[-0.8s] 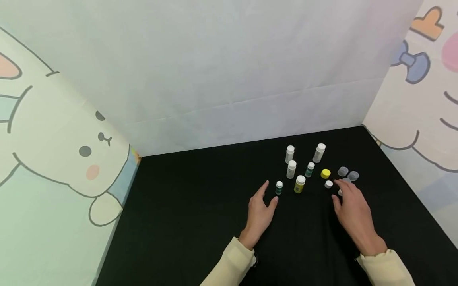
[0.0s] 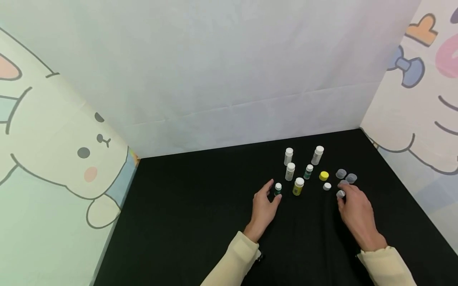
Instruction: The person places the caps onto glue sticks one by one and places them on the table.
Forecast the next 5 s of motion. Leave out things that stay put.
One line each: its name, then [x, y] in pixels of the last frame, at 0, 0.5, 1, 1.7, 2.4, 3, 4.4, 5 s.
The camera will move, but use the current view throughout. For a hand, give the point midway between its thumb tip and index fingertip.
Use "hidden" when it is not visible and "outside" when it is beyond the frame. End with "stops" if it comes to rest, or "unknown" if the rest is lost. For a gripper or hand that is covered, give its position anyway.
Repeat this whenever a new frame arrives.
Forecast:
small green glue stick: [278, 189] [278, 189] [277, 189] [275, 194] [273, 198] [274, 202] [271, 209] [268, 209]
small white glue stick cap: [341, 194] [340, 195] [340, 195] [338, 196] [321, 195] [304, 197] [281, 203] [279, 204]
left hand: [279, 188] [281, 188] [282, 190] [282, 194] [280, 200] [281, 204] [278, 210] [276, 211]
right hand: [344, 195] [343, 196] [344, 196] [342, 197] [326, 198] [308, 198] [285, 206] [283, 206]

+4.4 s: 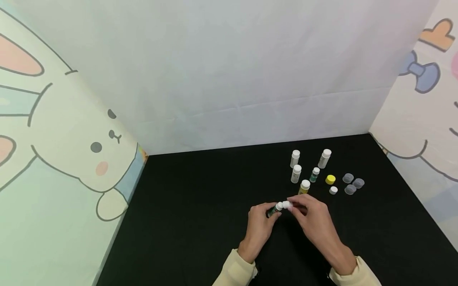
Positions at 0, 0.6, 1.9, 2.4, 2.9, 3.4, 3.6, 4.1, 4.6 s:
small green glue stick: [276, 210] [273, 210] [270, 215] [270, 215] [266, 215] [264, 213] [259, 211] [248, 208] [237, 203]
small white glue stick cap: [286, 204] [284, 205] [277, 211] [276, 211] [271, 212] [269, 209] [263, 206] [253, 199] [242, 193]
left hand: [283, 211] [281, 212] [279, 217] [279, 219] [273, 219] [270, 219] [265, 215] [254, 208] [239, 203]
right hand: [291, 207] [288, 207] [280, 211] [279, 212] [274, 213] [271, 209] [266, 207] [253, 201] [242, 192]

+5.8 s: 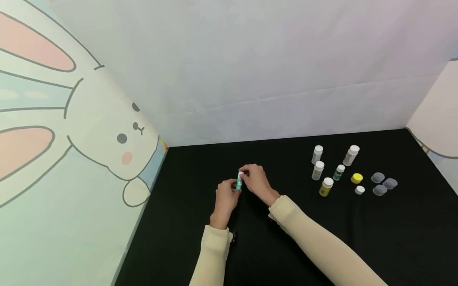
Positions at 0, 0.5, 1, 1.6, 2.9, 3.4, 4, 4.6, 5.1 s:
left hand: [239, 187] [239, 184] [239, 182] [238, 182] [237, 180] [242, 179] [260, 184] [277, 187] [285, 189]
right hand: [240, 173] [239, 172] [239, 170] [238, 172] [247, 171] [256, 174] [268, 183] [289, 193] [301, 198]

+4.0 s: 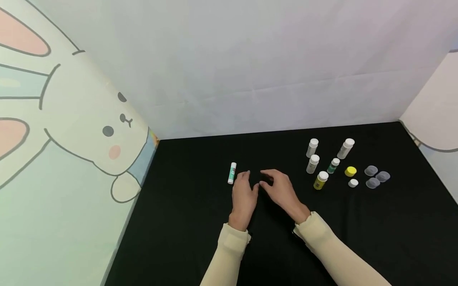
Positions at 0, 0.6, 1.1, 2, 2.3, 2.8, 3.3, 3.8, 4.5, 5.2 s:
left hand: [254, 178] [272, 182] [280, 183] [296, 186] [303, 187] [312, 186] [317, 183] [322, 181] [327, 181] [328, 184]
right hand: [263, 178] [284, 188] [296, 193] [332, 192] [343, 184] [356, 173] [359, 165] [358, 164] [354, 166] [353, 168]

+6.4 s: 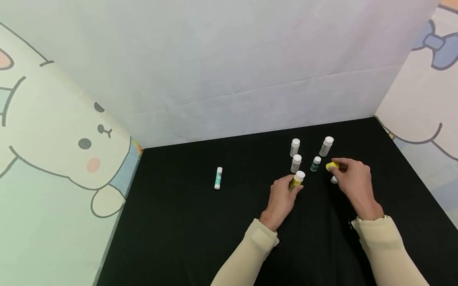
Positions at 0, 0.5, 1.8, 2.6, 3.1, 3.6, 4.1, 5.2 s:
yellow glue stick: [298, 180] [291, 182] [276, 185] [267, 186] [265, 189] [264, 190] [263, 192] [261, 192]
yellow glue stick cap: [332, 166] [327, 168] [299, 171] [280, 176] [273, 178] [270, 180] [268, 182] [266, 185]
left hand: [304, 184] [298, 185] [282, 188] [273, 190] [271, 191] [271, 191] [269, 191] [268, 194]
right hand: [336, 165] [331, 167] [302, 169] [282, 176] [277, 178] [273, 179] [270, 180] [268, 184]

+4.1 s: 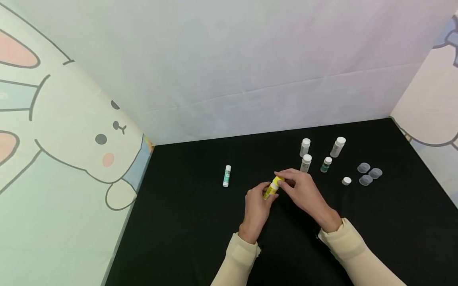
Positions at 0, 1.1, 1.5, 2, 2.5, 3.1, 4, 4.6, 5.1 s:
yellow glue stick: [271, 191] [269, 192] [268, 192] [268, 193] [265, 191] [259, 188] [248, 186] [243, 182] [241, 179]
yellow glue stick cap: [277, 181] [274, 184] [273, 185] [273, 187] [270, 184] [263, 181] [252, 174] [245, 168] [242, 167]
left hand: [277, 191] [276, 194] [273, 195] [272, 197] [270, 194] [264, 190] [250, 186] [243, 184] [240, 182]
right hand: [279, 180] [276, 184] [273, 186] [273, 187] [270, 185] [262, 182] [251, 174] [244, 169] [240, 167]

